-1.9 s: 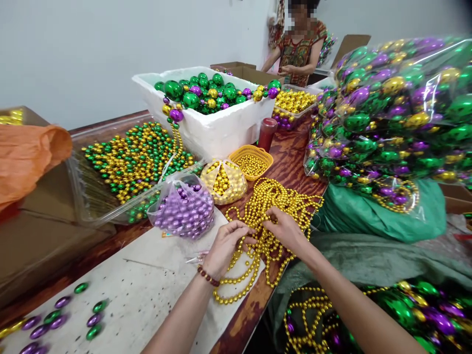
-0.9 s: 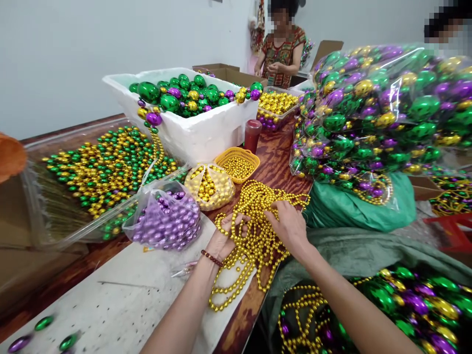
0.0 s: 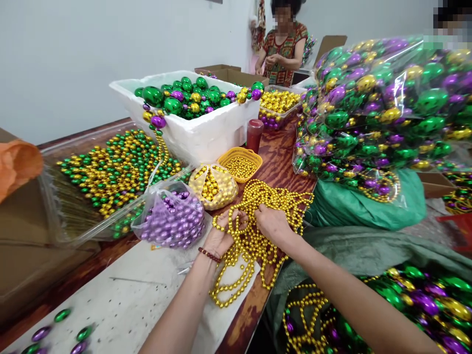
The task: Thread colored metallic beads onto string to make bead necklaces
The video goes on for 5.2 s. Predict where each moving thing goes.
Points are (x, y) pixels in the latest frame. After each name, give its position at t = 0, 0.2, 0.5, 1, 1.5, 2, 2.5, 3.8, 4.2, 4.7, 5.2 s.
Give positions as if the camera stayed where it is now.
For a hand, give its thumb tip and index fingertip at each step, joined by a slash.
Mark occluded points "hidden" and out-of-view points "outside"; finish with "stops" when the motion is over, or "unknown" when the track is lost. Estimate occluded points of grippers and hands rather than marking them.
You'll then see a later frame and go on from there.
long gold bead strand: (258, 234) (257, 235) (257, 235) (256, 235) (257, 234) (258, 237) (270, 229) (262, 227) (264, 228) (267, 229) (270, 230)
left hand: (236, 214)/(238, 213) (235, 214)/(237, 211) (234, 213)/(235, 212) (232, 217)/(235, 213) (237, 218)/(239, 215) (244, 218)/(247, 214) (243, 214)/(243, 209) (202, 204)/(210, 202) (199, 196)/(204, 194) (259, 207)/(260, 210) (267, 212)/(266, 214)
right hand: (260, 218)/(259, 218) (262, 221)/(261, 220) (269, 228)/(266, 228) (267, 223)/(263, 221) (271, 213)/(266, 208) (251, 208)/(248, 214) (348, 131)/(345, 141) (276, 216)/(280, 212) (289, 214)/(291, 216) (286, 209)/(282, 209) (277, 209)/(273, 215)

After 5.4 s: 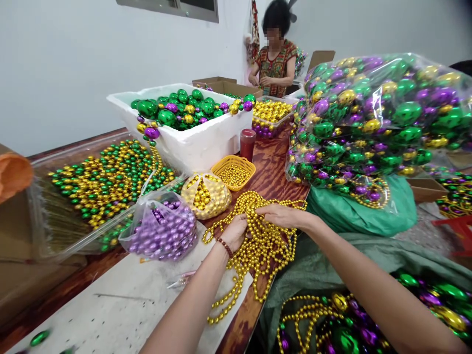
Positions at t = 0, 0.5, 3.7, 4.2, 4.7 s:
long gold bead strand: (261, 241) (260, 240) (273, 232) (270, 230) (283, 246)
left hand: (261, 221)/(260, 220) (260, 218)/(259, 215) (271, 245)/(259, 235) (263, 245)/(256, 230) (253, 239)/(247, 224)
right hand: (266, 218)/(261, 224) (262, 213)/(258, 214) unknown

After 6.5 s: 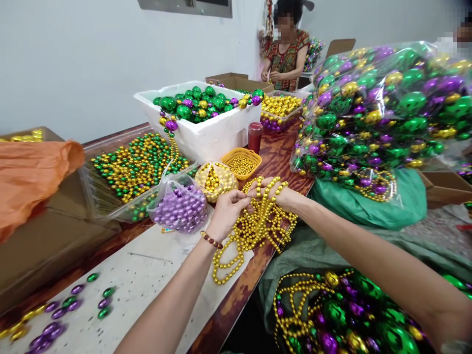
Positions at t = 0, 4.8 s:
long gold bead strand: (260, 220) (248, 226)
right hand: (248, 187)/(245, 194) (238, 252)/(236, 250)

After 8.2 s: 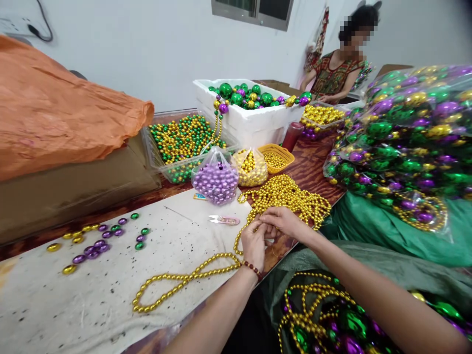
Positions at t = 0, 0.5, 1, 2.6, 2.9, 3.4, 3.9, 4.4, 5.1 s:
long gold bead strand: (279, 202) (279, 201) (273, 207) (280, 215) (290, 213) (305, 214) (300, 213) (298, 219) (282, 219)
left hand: (271, 220)/(272, 226) (269, 220)/(271, 221) (265, 237)/(256, 214) (248, 218)/(253, 220) (268, 197)/(272, 190) (283, 191)/(284, 194) (267, 192)/(266, 195) (253, 203)/(250, 207) (256, 249)/(260, 240)
right hand: (261, 218)/(262, 224) (263, 215)/(266, 225) (284, 188)/(282, 196) unknown

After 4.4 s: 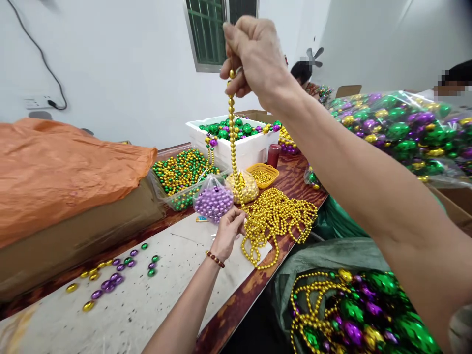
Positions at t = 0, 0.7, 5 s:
long gold bead strand: (271, 216) (264, 220) (203, 275)
left hand: (246, 214)/(244, 218) (254, 253)/(257, 245) outside
right hand: (225, 21)/(226, 48) (161, 133)/(179, 146) (228, 233)/(227, 230)

